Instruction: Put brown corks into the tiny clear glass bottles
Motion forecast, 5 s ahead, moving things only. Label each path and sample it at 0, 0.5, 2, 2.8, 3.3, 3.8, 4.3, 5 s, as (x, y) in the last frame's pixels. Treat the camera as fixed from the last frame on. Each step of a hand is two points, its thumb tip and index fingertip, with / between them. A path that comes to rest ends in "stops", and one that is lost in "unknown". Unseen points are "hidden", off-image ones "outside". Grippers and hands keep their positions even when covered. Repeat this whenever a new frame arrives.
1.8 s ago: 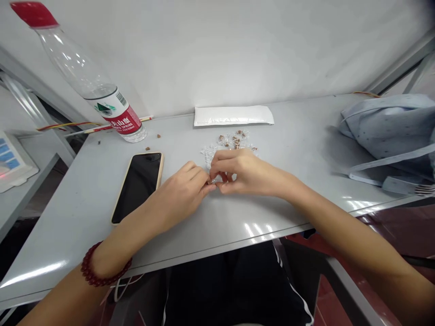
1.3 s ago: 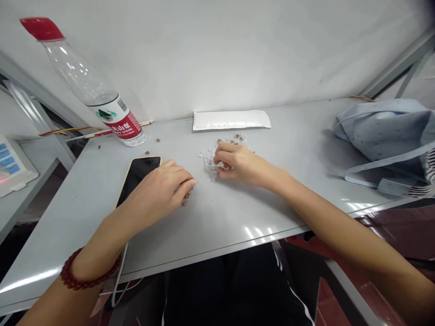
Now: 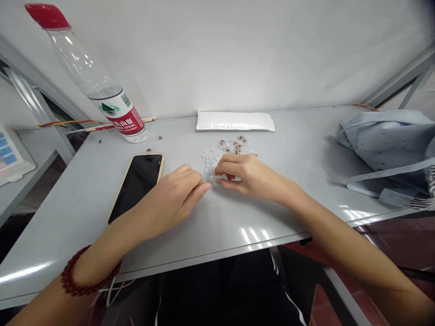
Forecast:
tiny clear glass bottle: (215, 181) (221, 167) hidden hidden hidden hidden hidden hidden
tiny clear glass bottle: hidden hidden hidden (232, 170) (214, 176) (228, 172) hidden hidden
tiny clear glass bottle: hidden hidden hidden hidden hidden hidden (255, 161) (217, 180)
left hand: (207, 183)/(194, 199) (197, 191)/(194, 187) (212, 188)/(204, 201) (196, 187)/(188, 188) (210, 184)/(206, 191) (200, 190)/(185, 201) (198, 190)/(180, 200) (218, 196)/(212, 189)
right hand: (218, 180)/(217, 182) (224, 169)/(220, 167) (217, 189)/(220, 188) (239, 173)/(233, 174) (218, 176)/(215, 178) (231, 174)/(231, 179) (259, 166)/(261, 162) (219, 190)/(223, 178)

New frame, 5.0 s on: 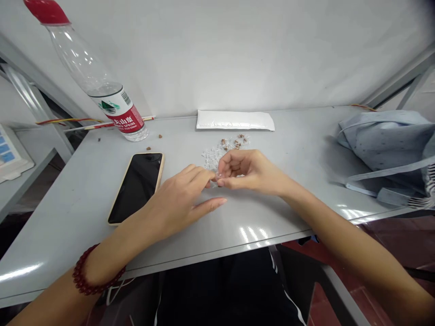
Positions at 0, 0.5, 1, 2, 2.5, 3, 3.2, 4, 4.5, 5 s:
tiny clear glass bottle: hidden hidden (244, 157) (212, 182) (230, 164) hidden hidden hidden hidden hidden
tiny clear glass bottle: hidden hidden hidden hidden hidden (247, 164) (244, 159) (217, 181) hidden hidden
left hand: (219, 195)/(212, 188) (205, 192)/(198, 202) (198, 193)/(178, 202) (217, 191)/(208, 198) (200, 194)/(180, 204) (200, 191)/(174, 202) (202, 189)/(180, 201) (208, 191)/(199, 203) (193, 196)/(173, 204) (193, 195)/(174, 204)
right hand: (220, 189)/(224, 177) (227, 180)/(234, 184) (247, 156)/(247, 162) (211, 179)/(212, 184) (231, 163)/(234, 168) (251, 164)/(248, 161) (248, 163)/(243, 164) (221, 179)/(220, 184) (247, 151)/(242, 154) (258, 156)/(256, 159)

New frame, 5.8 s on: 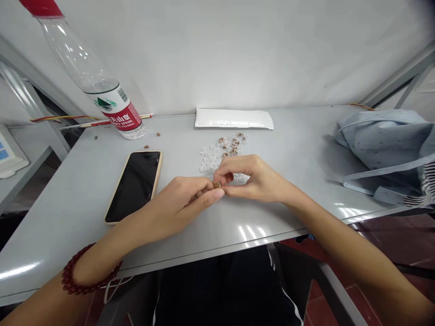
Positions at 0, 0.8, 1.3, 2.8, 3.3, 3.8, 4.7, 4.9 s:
tiny clear glass bottle: hidden hidden hidden hidden (232, 155) (215, 180) (230, 164) hidden
left hand: (220, 189)/(201, 210) (201, 193)/(183, 203) (200, 190)/(176, 201) (201, 186)/(187, 195) (203, 183)/(194, 190) (205, 184)/(201, 193) (200, 190)/(185, 200) (205, 189)/(189, 195)
right hand: (218, 190)/(220, 192) (235, 159)/(235, 162) (234, 157)/(231, 157) (239, 156)/(241, 158) (236, 160)/(234, 159) (219, 185)/(214, 182) (233, 168)/(232, 167) (236, 162)/(234, 163)

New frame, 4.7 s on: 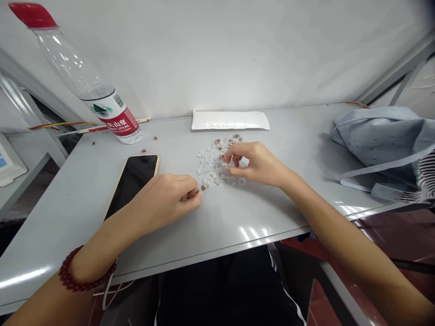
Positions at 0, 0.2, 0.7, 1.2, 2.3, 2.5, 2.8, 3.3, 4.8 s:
tiny clear glass bottle: hidden hidden hidden hidden (218, 161) (207, 172) (206, 177) (203, 175) hidden
left hand: (197, 192)/(181, 203) (201, 191)/(186, 198) (203, 187)/(202, 191) (205, 189)/(202, 188) (207, 183)/(204, 181) (203, 176)/(202, 179) (201, 177)/(200, 188) (196, 176)/(197, 188) (201, 194)/(204, 196)
right hand: (230, 170)/(228, 168) (233, 163)/(231, 164) (233, 155)/(228, 155) (228, 157)/(218, 160) (222, 162)/(222, 167) (212, 169)/(216, 181) (209, 175)/(214, 188) (208, 175)/(212, 189) (241, 147)/(233, 146)

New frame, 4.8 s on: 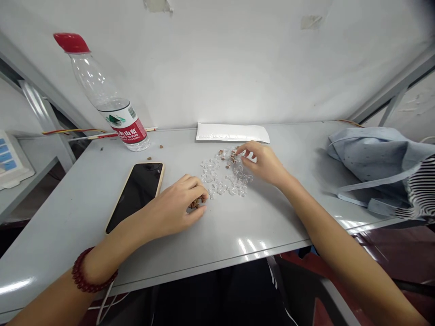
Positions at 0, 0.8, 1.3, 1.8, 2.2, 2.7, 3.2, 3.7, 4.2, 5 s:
tiny clear glass bottle: (235, 155) (214, 174) (208, 185) hidden hidden hidden hidden hidden hidden hidden
tiny clear glass bottle: hidden hidden hidden hidden hidden hidden (234, 159) (219, 169) (207, 187) hidden
left hand: (205, 203)/(207, 205) (210, 190)/(208, 192) (205, 190)/(203, 199) (187, 179)/(185, 188) (167, 164)/(176, 157) (163, 172)/(165, 171) (170, 174)/(168, 185) (185, 174)/(193, 175) (205, 188)/(201, 199) (192, 193)/(197, 195)
right hand: (243, 159)/(236, 157) (220, 174)/(213, 174) (214, 186)/(207, 186) (230, 170)/(224, 172) (236, 162)/(229, 164) (240, 162)/(231, 163) (240, 164)/(234, 164) (223, 173)/(219, 172) (214, 190)/(207, 189) (240, 160)/(231, 161)

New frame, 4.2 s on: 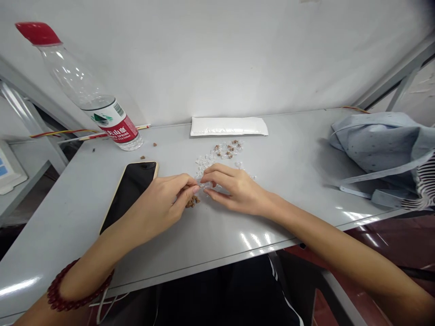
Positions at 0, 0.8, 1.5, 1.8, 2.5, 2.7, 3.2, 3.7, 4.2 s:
tiny clear glass bottle: hidden hidden (221, 149) (203, 171) (222, 162) hidden hidden hidden hidden
tiny clear glass bottle: hidden hidden hidden hidden hidden hidden (230, 149) (229, 152) (205, 178)
left hand: (199, 186)/(195, 198) (186, 192)/(193, 193) (191, 180)/(195, 170) (205, 184)/(205, 182) (191, 182)/(175, 202) (187, 186)/(185, 192) (192, 186)/(191, 182) (202, 194)/(204, 198) (203, 181)/(202, 188)
right hand: (207, 189)/(201, 188) (236, 155)/(227, 156) (230, 154)/(215, 148) (203, 172)/(203, 171) (221, 162)/(223, 163) (230, 159)/(227, 160) (235, 151)/(231, 154) (235, 155)/(228, 156) (208, 179)/(206, 178)

